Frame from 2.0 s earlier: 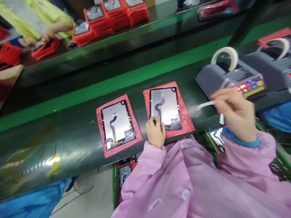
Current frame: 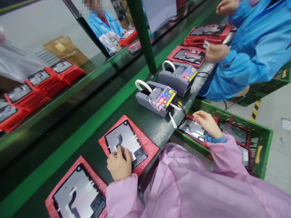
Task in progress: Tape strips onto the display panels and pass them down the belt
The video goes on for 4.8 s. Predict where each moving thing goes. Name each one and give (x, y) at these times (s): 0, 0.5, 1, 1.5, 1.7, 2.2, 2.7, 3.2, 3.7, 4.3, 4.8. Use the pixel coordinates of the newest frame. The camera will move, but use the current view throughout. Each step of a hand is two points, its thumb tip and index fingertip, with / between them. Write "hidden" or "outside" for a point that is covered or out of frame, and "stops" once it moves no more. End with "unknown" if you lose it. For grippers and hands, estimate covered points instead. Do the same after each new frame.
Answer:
display panel on red bubble wrap: (126, 145) (126, 145) (126, 145) (126, 145) (126, 145) (126, 145) (127, 145) (123, 142) (81, 195) stops
short white tape strip: hidden (194, 84) (204, 80) (122, 135) (124, 136) (124, 136) (123, 136) (117, 135) (72, 183) hidden hidden
long white tape strip: (176, 107) (176, 107) (176, 107) (176, 107) (176, 107) (176, 107) (176, 107) (176, 107) (176, 107) (174, 104) (113, 153)
left hand: (125, 150)/(119, 147) (125, 150)/(119, 147) (126, 150)/(119, 146) (125, 148)/(121, 140) (125, 147)/(121, 139) (124, 148)/(122, 139) (109, 159)/(109, 155) (109, 158)/(108, 156) (66, 209)/(62, 201) (124, 163)/(120, 157) (127, 160)/(124, 155)
right hand: (193, 114)/(193, 116) (196, 79)/(196, 87) (171, 93)/(176, 99) (119, 134)/(123, 135) (120, 134)/(123, 136) (120, 134)/(123, 136) (127, 125)/(130, 123) (116, 121)/(122, 120) (128, 129)/(130, 125) (178, 107)/(180, 110) (110, 151)/(115, 149)

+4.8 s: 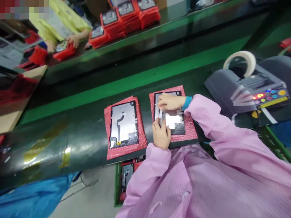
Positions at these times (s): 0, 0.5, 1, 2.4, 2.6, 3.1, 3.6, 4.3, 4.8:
short white tape strip: hidden hidden hidden outside outside outside (166, 102) stops
left hand: (165, 126)/(164, 120) (165, 125)/(164, 120) (164, 125)/(163, 120) (167, 116)/(160, 111) (168, 117)/(160, 111) (167, 116)/(162, 110) (164, 116)/(164, 107) (164, 115)/(165, 106) (159, 114)/(159, 108)
right hand: (159, 109)/(163, 111) (156, 110)/(159, 112) (160, 97)/(164, 96) outside outside outside (170, 101)/(170, 104) (168, 102)/(168, 105) (174, 98)/(180, 95)

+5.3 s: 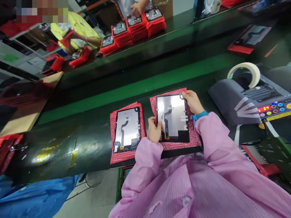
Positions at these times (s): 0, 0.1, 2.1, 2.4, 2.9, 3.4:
display panel on red bubble wrap: (173, 118) (173, 117) (125, 131) stops
display panel on red bubble wrap: (252, 37) (252, 37) (249, 34) (235, 29) (175, 103) (168, 117)
long white tape strip: (271, 129) (271, 129) (271, 129) (271, 129) (247, 132) (217, 135)
left hand: (161, 121)/(157, 118) (161, 121)/(158, 120) (234, 38)/(232, 41) (217, 34)/(215, 38) (167, 119)/(163, 120) (162, 135)/(154, 127)

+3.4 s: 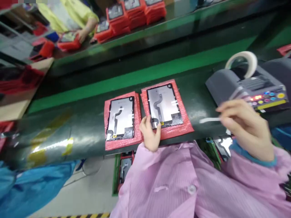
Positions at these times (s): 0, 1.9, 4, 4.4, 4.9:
left hand: (158, 123)/(151, 116) (164, 115)/(157, 110) (189, 131)/(198, 118) (188, 130)/(196, 119) (191, 130)/(193, 122)
right hand: (220, 115)/(218, 119) outside outside outside outside

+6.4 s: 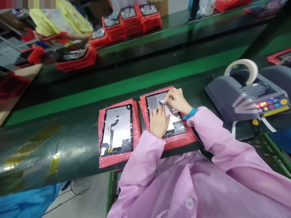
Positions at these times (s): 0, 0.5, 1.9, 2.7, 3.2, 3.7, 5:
display panel on red bubble wrap: (165, 114) (165, 114) (163, 115) (114, 133) stops
long white tape strip: (268, 125) hidden hidden (264, 121) (159, 122) (155, 122) hidden
short white tape strip: hidden hidden hidden outside hidden hidden (243, 118)
left hand: (168, 114)/(164, 107) (169, 114)/(163, 107) (143, 118)/(146, 118) (128, 140)/(124, 132) (165, 137)/(164, 130) (167, 135)/(163, 130) (166, 121)/(159, 112)
right hand: (165, 98)/(167, 101) (162, 101)/(163, 105) (169, 97)/(177, 94) (282, 125)/(270, 130) (156, 117)/(160, 117) (152, 118)/(154, 117) (252, 116)/(248, 122)

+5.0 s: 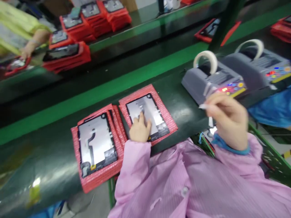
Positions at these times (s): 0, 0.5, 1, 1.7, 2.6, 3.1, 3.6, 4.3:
display panel on red bubble wrap: (147, 118) (147, 118) (147, 118) (147, 118) (147, 117) (128, 128) (99, 145) (96, 147)
short white tape strip: (203, 107) (141, 107) (141, 107) (143, 108) hidden hidden hidden hidden
left hand: (149, 120)/(141, 112) (149, 119)/(144, 111) (149, 119)/(143, 112) (149, 119)/(143, 112) (134, 129)/(133, 126) (108, 144)/(108, 135) (93, 156)/(81, 152) (144, 135)/(135, 127)
right hand: (210, 104)/(209, 109) (142, 106)/(145, 109) (143, 107)/(145, 109) (144, 106)/(145, 109) (150, 93)/(152, 94) (138, 97)/(145, 89) (231, 113)/(232, 113) (230, 117)/(232, 114)

